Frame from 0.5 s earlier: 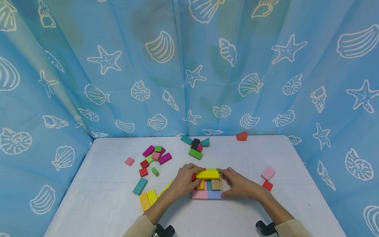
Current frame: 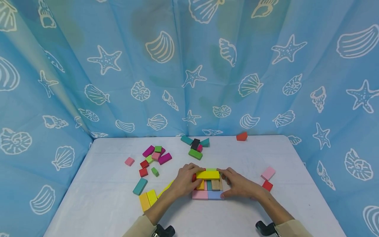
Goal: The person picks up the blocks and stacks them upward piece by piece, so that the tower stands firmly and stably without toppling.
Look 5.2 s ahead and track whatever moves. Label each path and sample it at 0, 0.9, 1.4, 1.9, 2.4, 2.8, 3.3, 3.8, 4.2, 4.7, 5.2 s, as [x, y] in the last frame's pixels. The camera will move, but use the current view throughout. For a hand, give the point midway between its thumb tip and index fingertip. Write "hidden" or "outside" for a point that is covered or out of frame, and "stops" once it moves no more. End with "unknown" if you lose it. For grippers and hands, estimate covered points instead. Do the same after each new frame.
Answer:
long yellow block: [166, 188] [166, 188] [170, 189] [171, 188] [200, 184] [210, 183] stops
left hand: [206, 173] [188, 174] [176, 188] [174, 187] [199, 183] [209, 184] [209, 184] [211, 177] stops

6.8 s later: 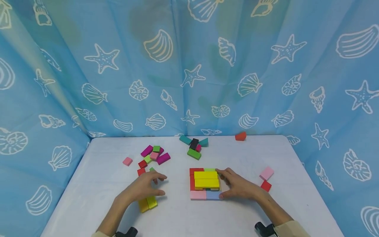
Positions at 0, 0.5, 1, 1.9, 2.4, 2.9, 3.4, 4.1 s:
short yellow block: [152, 201] [151, 197] [162, 189] [214, 181] [213, 179] stops
left hand: [171, 182] [160, 194] [170, 183] [217, 172] [215, 170] [215, 170] [204, 170] [154, 189]

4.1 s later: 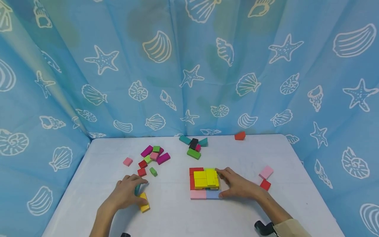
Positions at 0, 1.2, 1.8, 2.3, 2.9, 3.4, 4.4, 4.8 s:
orange-yellow block: [144, 202] [188, 180] [202, 178] stops
left hand: [154, 189] [190, 172] [203, 169] [204, 170] [201, 169] [196, 179] [178, 157] [169, 155]

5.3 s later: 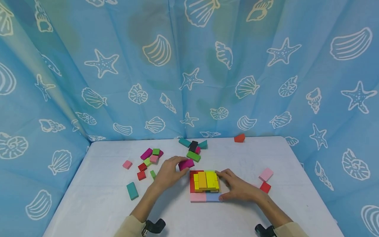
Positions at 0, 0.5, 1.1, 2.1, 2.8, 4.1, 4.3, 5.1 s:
magenta block: [186, 165] [205, 173] stops
magenta block: [160, 153] [160, 153] [160, 153] [160, 153] [160, 153] [168, 153] [182, 159] [204, 182]
small pink square block: [154, 159] [154, 159] [154, 159] [155, 159] [162, 163] stops
left hand: [191, 163] [210, 171] [211, 172] [160, 146] [159, 152] [171, 153] [183, 158] [205, 180]

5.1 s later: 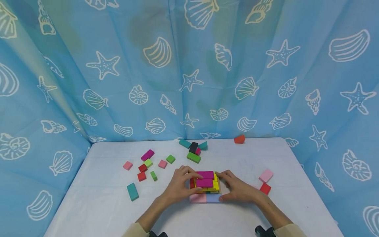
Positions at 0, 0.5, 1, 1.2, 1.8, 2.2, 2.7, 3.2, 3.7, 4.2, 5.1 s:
magenta block: [147, 155] [147, 155] [147, 155] [147, 155] [147, 155] [147, 155] [148, 155] [149, 155] [153, 153] [190, 163] [207, 174]
left hand: [205, 181] [206, 180] [207, 175] [207, 175] [208, 176] [206, 174] [167, 152] [154, 153] [160, 150] [196, 160] [213, 171]

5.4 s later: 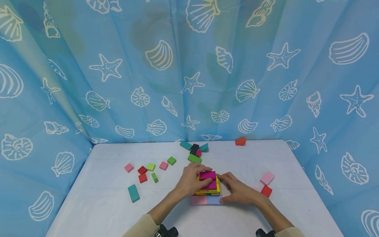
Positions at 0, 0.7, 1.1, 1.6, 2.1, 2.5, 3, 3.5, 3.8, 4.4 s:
long green block: [195, 159] [195, 159] [195, 160] [194, 162] [198, 165] [208, 184] stops
left hand: [213, 172] [193, 156] [196, 157] [196, 160] [201, 164] [210, 181] [211, 181] [210, 181] [209, 177] [194, 153]

